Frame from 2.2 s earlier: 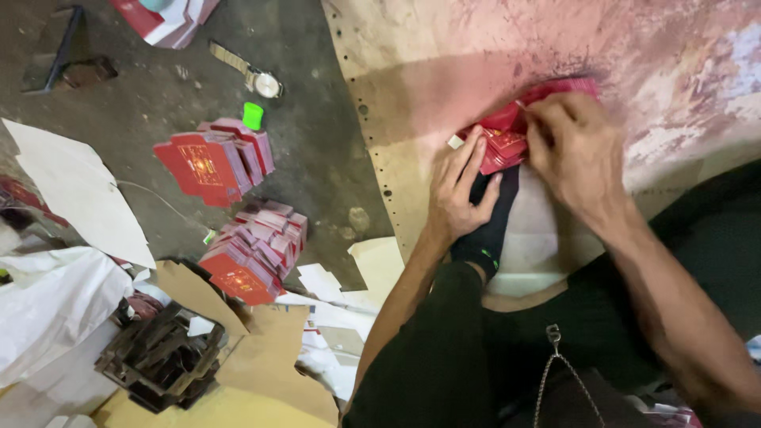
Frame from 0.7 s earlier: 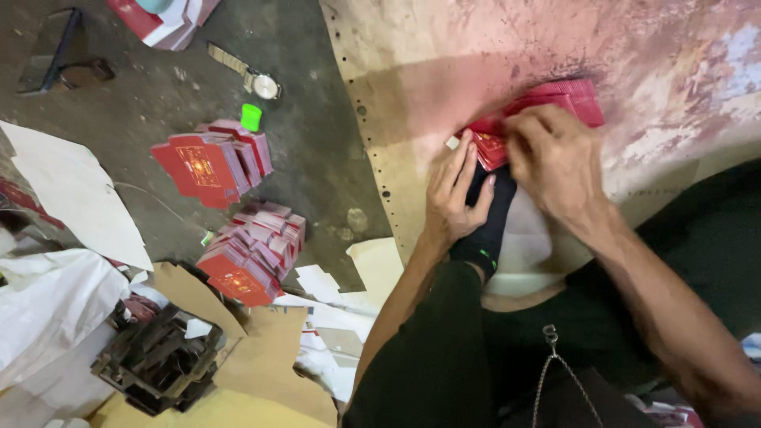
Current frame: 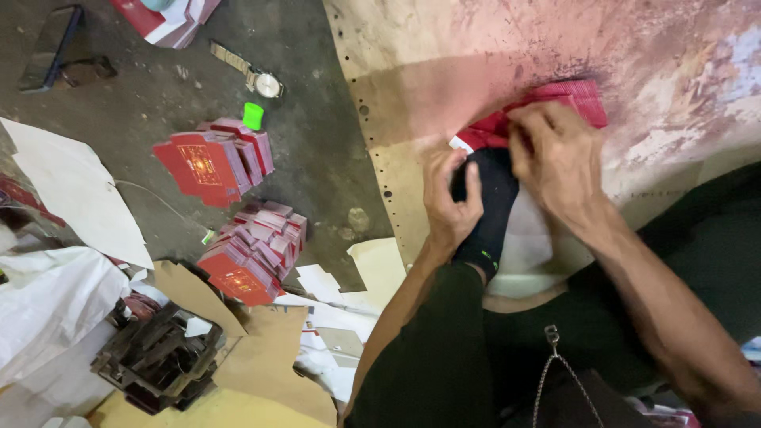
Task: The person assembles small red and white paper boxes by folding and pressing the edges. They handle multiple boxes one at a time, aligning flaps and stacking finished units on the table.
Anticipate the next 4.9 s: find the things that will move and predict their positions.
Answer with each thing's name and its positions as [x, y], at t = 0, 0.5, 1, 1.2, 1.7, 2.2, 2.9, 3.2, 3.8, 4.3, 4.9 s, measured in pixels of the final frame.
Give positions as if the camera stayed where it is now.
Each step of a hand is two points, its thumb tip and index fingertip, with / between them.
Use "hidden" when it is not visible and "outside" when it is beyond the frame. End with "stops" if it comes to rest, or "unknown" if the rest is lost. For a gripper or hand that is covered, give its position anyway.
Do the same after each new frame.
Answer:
stack of folded red paper boxes: [526, 114] [533, 118] [530, 99] [527, 102] [525, 116] [519, 120] [504, 104] [497, 122] [497, 130] [510, 113] [533, 95]
left hand: [471, 155]/[459, 134] [487, 118]/[479, 103] [503, 117]/[494, 96] [513, 130]/[497, 94] [510, 134]/[503, 80] [508, 144]/[517, 133] [509, 158]/[500, 97] [520, 160]/[469, 98] [478, 122]/[477, 101] [495, 132]/[487, 105] [529, 114]/[508, 88]
right hand: [502, 130]/[508, 108] [531, 149]/[513, 119] [526, 133]/[533, 113] [526, 134]/[541, 110] [534, 118]/[565, 87] [541, 122]/[545, 96] [490, 201]/[521, 98] [566, 169]/[562, 71] [504, 154]/[539, 75] [518, 135]/[539, 64] [623, 49]/[571, 66]

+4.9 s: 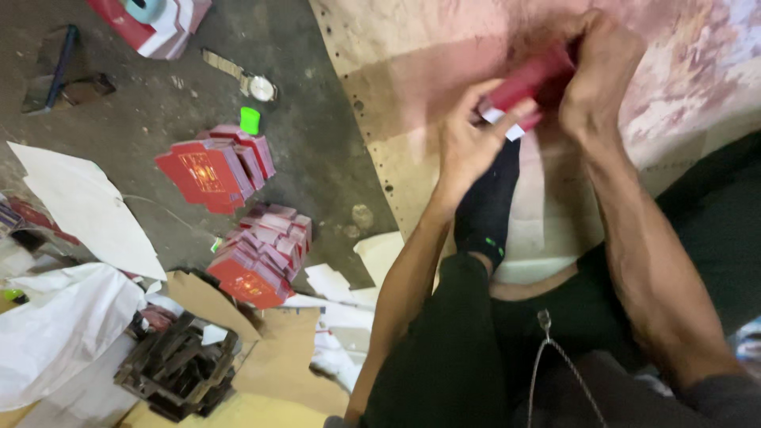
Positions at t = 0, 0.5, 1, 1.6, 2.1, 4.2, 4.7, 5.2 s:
stack of folded red paper boxes: [526, 88] [514, 76] [537, 98] outside hidden hidden hidden hidden
left hand: [522, 107]/[501, 83] [505, 89]/[493, 74] [507, 124]/[514, 98] outside outside unknown
right hand: [611, 36]/[563, 57] [518, 135]/[593, 57] [548, 82]/outside outside outside [414, 115]/[408, 94] unknown

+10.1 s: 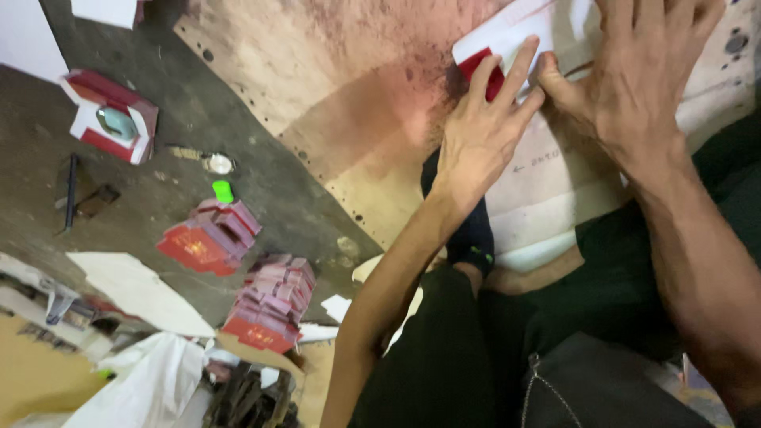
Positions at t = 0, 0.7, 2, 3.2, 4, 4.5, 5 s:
bundle of red and white box blanks: [537, 42] [542, 40] [559, 49] [570, 35] [563, 74] [585, 53] [570, 34]
round dark and brown rubbing tool: hidden hidden hidden [584, 69] [711, 23] outside [590, 82]
left hand: [510, 108]/[541, 80] [516, 105]/[561, 45] [519, 111]/[537, 63] [543, 103]/[513, 26] [514, 119]/[568, 75] [557, 105]/[530, 20] [547, 107]/[506, 26]
right hand: [573, 56]/outside [624, 64]/outside outside [559, 75]/[598, 14] [717, 77]/outside [587, 92]/[619, 41] [564, 100]/[597, 45]

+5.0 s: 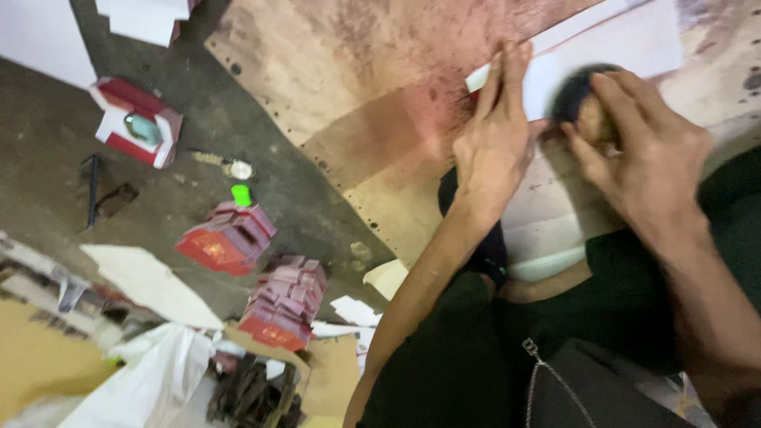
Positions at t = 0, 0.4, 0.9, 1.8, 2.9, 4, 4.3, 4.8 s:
bundle of red and white box blanks: [571, 62] [569, 82] [566, 85] [567, 83] [570, 76] [549, 62] [560, 71] [557, 88]
round dark and brown rubbing tool: [589, 107] [585, 86] [640, 83] hidden [670, 54] [639, 72] [684, 105] [660, 102]
left hand: [549, 127]/[511, 52] [526, 127]/[526, 52] [532, 119]/[583, 78] [513, 143]/[563, 103] [515, 125]/[581, 79] [511, 121]/[581, 73] [488, 141]/[565, 81] [501, 141]/[573, 91]
right hand: [564, 123]/[595, 74] [562, 103]/[597, 49] [627, 87]/[654, 38] [715, 121]/[760, 69] [678, 74]/[678, 37] [630, 85]/[654, 39] [653, 109]/[690, 58] [631, 101]/[697, 53]

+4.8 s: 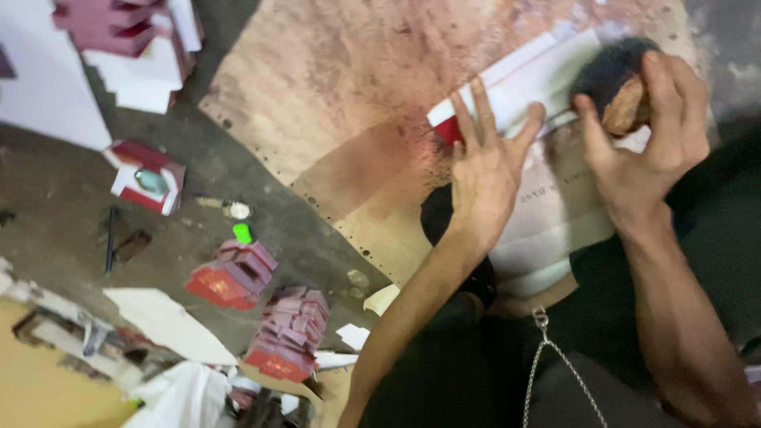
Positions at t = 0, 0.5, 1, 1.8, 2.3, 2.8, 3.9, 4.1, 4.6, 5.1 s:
bundle of red and white box blanks: [526, 86] [523, 77] [536, 87] [567, 65] [560, 81] [522, 150] [459, 175] [482, 170] [461, 150] [427, 160]
left hand: [480, 143]/[541, 87] [521, 137]/[500, 93] [489, 113]/[501, 78] [506, 86]/[526, 15] [504, 80]/[506, 31] [504, 163]/[494, 112] [413, 200]/[410, 183] [430, 189]/[433, 189] [435, 178]/[431, 174] [407, 190]/[395, 168]
right hand: [591, 91]/[640, 40] [537, 117]/[537, 86] [566, 124]/[588, 76] [547, 153]/[560, 86] [560, 162]/[620, 91] [568, 173]/[587, 131] [486, 192]/[492, 174] [525, 156]/[514, 151] [491, 161]/[496, 148] [485, 156]/[489, 138]

